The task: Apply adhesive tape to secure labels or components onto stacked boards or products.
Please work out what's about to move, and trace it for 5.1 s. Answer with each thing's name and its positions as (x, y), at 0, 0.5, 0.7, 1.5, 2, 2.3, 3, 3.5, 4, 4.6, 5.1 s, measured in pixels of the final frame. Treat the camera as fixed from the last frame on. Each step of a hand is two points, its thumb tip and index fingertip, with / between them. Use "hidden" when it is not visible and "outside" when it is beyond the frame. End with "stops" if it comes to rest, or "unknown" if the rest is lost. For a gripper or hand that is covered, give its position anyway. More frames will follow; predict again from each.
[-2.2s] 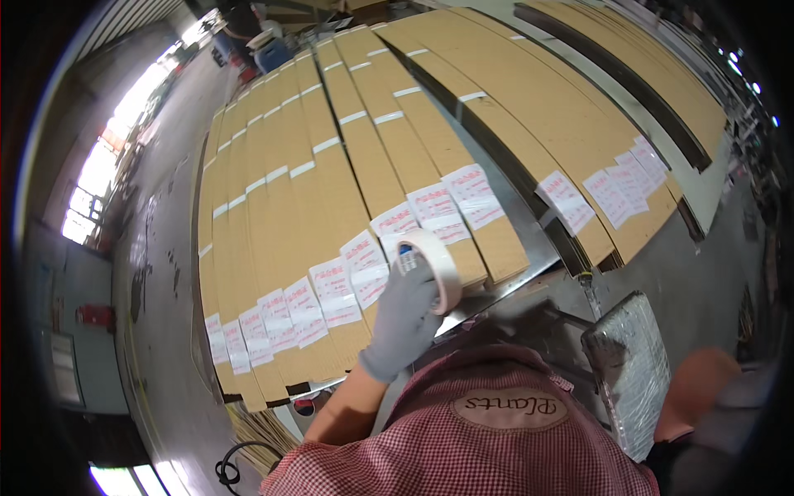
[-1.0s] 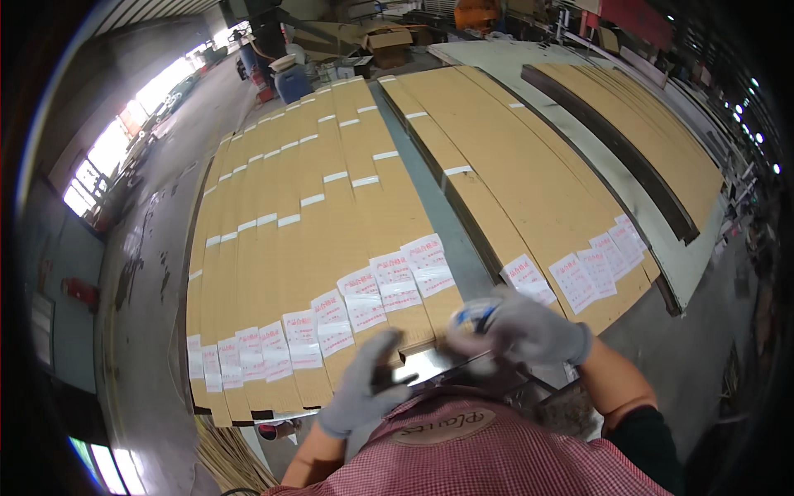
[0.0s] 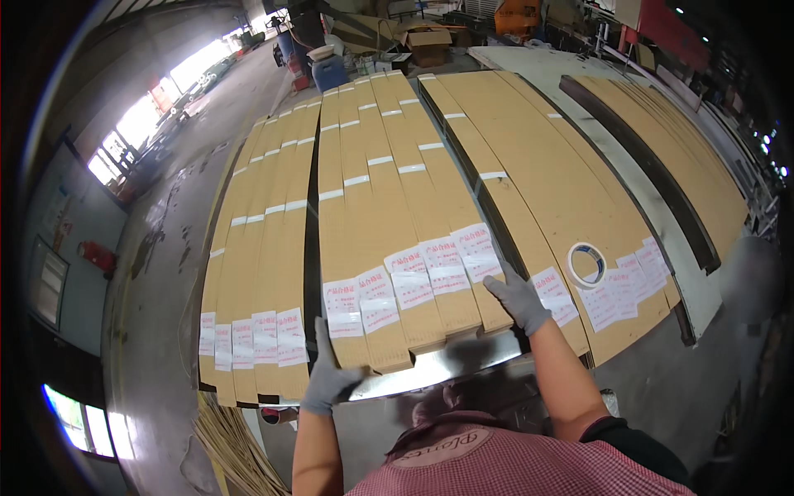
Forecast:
bunch of five taped, labelled board bundles: (391, 208) (399, 299) (407, 322) (403, 279) (304, 188) (261, 191) (264, 221) (269, 220) (277, 217) (278, 243) (280, 263)
left hand: (369, 362)/(333, 315) (350, 472)/(356, 438) (350, 455)/(358, 444) (333, 389)/(358, 374) (221, 347)/(244, 317) (198, 276)/(208, 259) (188, 271)/(207, 263) (194, 272)/(215, 269) (234, 326)/(247, 316) (262, 405)/(260, 391) (255, 410)/(256, 394)
right hand: (486, 277)/(493, 251) (533, 408)/(527, 386) (542, 427)/(535, 417) (525, 334)/(505, 328) (488, 347)/(475, 337) (424, 328)/(417, 319) (323, 268)/(322, 269) (329, 271)/(324, 274) (380, 314)/(359, 311) (405, 315)/(384, 307) (424, 326)/(400, 315)

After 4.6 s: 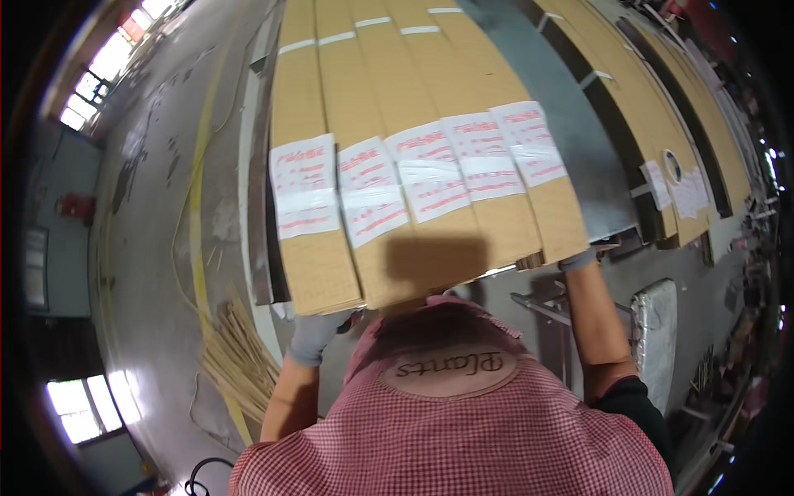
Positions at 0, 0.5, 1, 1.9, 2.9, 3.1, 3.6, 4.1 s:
roll of white tape: (671, 166) (671, 166) (671, 166) (671, 166) (671, 166) (671, 166) (654, 162) (668, 228)
bunch of five taped, labelled board bundles: (397, 87) (400, 111) (393, 97) (384, 79) (393, 32) stops
narrow bundle of long tan boards: (627, 81) (627, 81) (627, 81) (627, 81) (627, 81) (627, 81) (627, 81) (643, 124)
plastic-wrapped bench: (655, 341) (655, 341) (655, 341) (655, 341) (643, 337) (645, 332) (670, 326) (673, 361)
left hand: (347, 313)/(350, 292) (351, 320)/(346, 297) (326, 332)/(319, 306) (317, 316)/(314, 296) (609, 217)/(601, 212) (629, 206)/(624, 200) (645, 142)/(636, 135) (664, 215)/(660, 208)
right hand: (567, 176)/(529, 170) (584, 189)/(547, 179) (571, 252)/(560, 224) (490, 282)/(493, 235) (655, 334)/(649, 326) (661, 332)/(649, 333) (681, 298)/(686, 279) (683, 231)/(690, 211)

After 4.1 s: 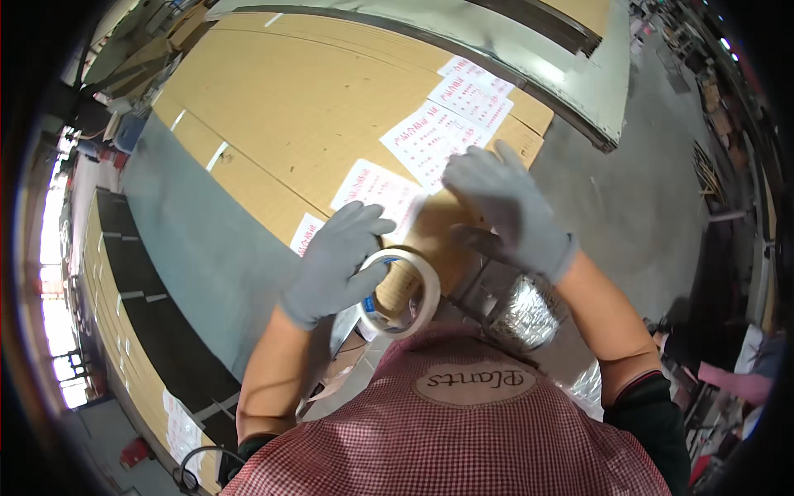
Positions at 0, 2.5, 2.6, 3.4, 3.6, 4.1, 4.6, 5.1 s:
roll of white tape: (397, 293) (559, 315) (562, 314) (615, 354) (607, 355) (618, 362) (625, 354) (629, 350)
narrow bundle of long tan boards: (279, 155) (372, 243) stops
white paper label with red print: (377, 198) (491, 298) stops
left hand: (383, 271)/(373, 261) (509, 334)/(512, 308) (507, 331)/(511, 304) (608, 338)/(605, 345) (616, 342)/(598, 351) (628, 363)/(612, 358) (630, 370)/(613, 354) (636, 368)/(630, 323)
right hand: (464, 230)/(457, 182) (600, 337)/(581, 333) (604, 334)/(584, 334) (653, 362)/(638, 364) (627, 362)/(617, 358) (633, 371)/(624, 360) (647, 359)/(631, 349) (642, 377)/(634, 360)

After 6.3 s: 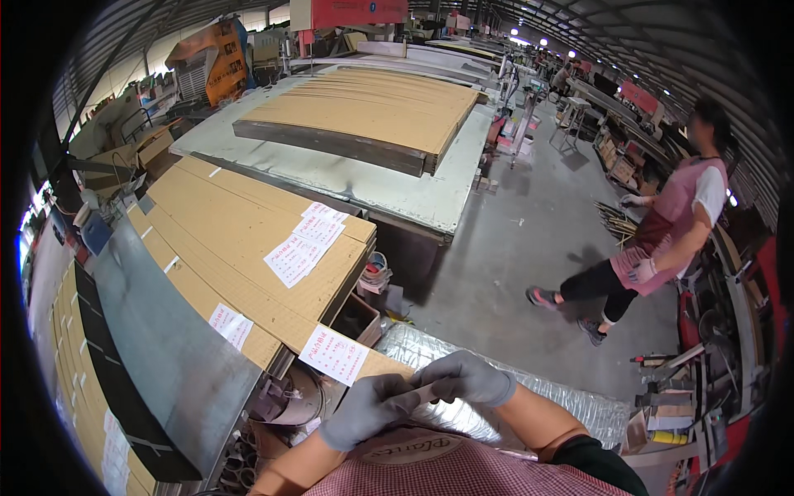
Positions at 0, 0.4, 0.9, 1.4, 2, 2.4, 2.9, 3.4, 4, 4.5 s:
roll of white tape: (422, 394) (424, 397) (404, 375) (404, 400) (394, 334) (379, 347) (369, 368) (383, 329) (357, 392) (361, 374)
left hand: (414, 400)/(412, 403) (406, 407)/(417, 397) (396, 389)/(406, 382) (406, 400)/(410, 407) (378, 365)/(379, 355) (361, 382)/(365, 387) (378, 406)/(373, 405) (342, 397)/(341, 389) (369, 383)/(370, 378) (371, 377)/(370, 369)
right hand: (428, 389)/(417, 391) (440, 390)/(427, 389) (437, 352)/(434, 327) (419, 394)/(413, 392) (396, 369)/(397, 361) (376, 375)/(369, 368) (387, 401)/(379, 390) (389, 333)/(386, 323) (354, 371)/(328, 342) (353, 371)/(329, 341)

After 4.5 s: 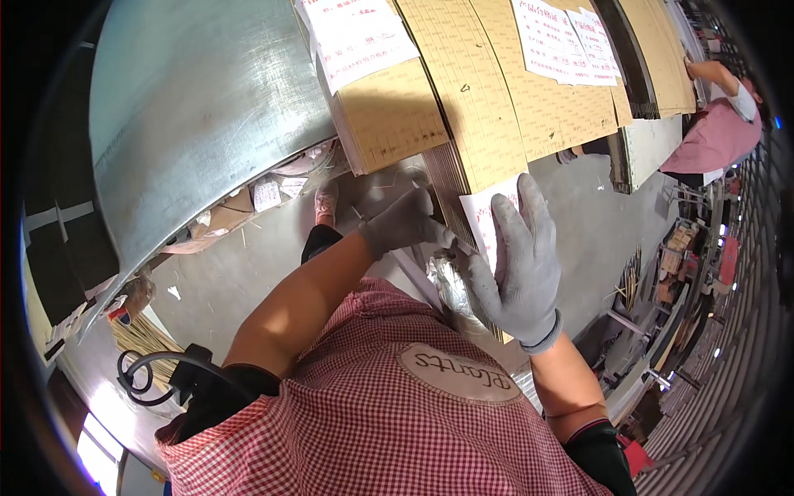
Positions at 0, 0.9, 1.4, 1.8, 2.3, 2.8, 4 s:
roll of white tape: (465, 241) (577, 247) (539, 216) (545, 340) (414, 238) (496, 291) (583, 191)
narrow bundle of long tan boards: (478, 124) (478, 124) (477, 167) (510, 301) stops
white paper label with red print: (490, 223) (490, 223) (521, 311) hidden hidden hidden hidden
left hand: (450, 232)/(454, 219) (533, 274)/(534, 242) (524, 272)/(526, 262) (453, 373)/(438, 367) (452, 240)/(455, 229) (569, 257)/(553, 233) (400, 254)/(397, 250)
right hand: (484, 254)/(506, 196) (605, 271)/(595, 242) (535, 219)/(539, 209) (568, 351)/(565, 330) (486, 253)/(505, 194) (516, 251)/(511, 234) (572, 208)/(567, 189)

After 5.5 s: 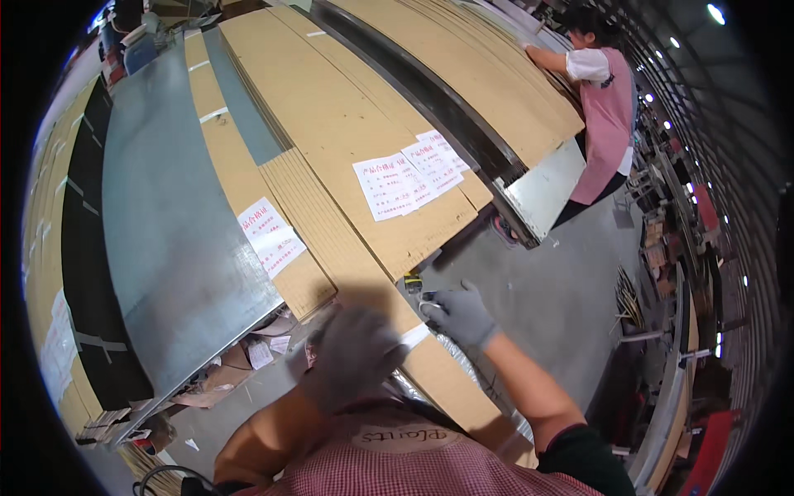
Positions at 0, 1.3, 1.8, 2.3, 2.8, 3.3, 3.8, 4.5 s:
roll of white tape: (431, 305) (443, 308) (420, 376) (410, 376) (401, 375) (394, 375) (459, 307) (408, 173)
narrow bundle of long tan boards: (409, 335) (409, 335) (409, 335) (409, 335) (409, 335) (409, 335) (446, 400) (450, 410)
left hand: (400, 350)/(401, 324) (394, 362)/(385, 355) (408, 419)/(395, 410) (390, 359)/(388, 360) (382, 358)/(385, 340) (425, 329)/(416, 330) (429, 358)/(435, 307) (434, 384)/(446, 372)
right hand: (426, 310)/(431, 304) (458, 325)/(447, 326) (434, 416)/(432, 407) (407, 339)/(389, 328) (394, 362)/(377, 322) (396, 362)/(404, 352) (438, 333)/(445, 324) (493, 336)/(514, 292)

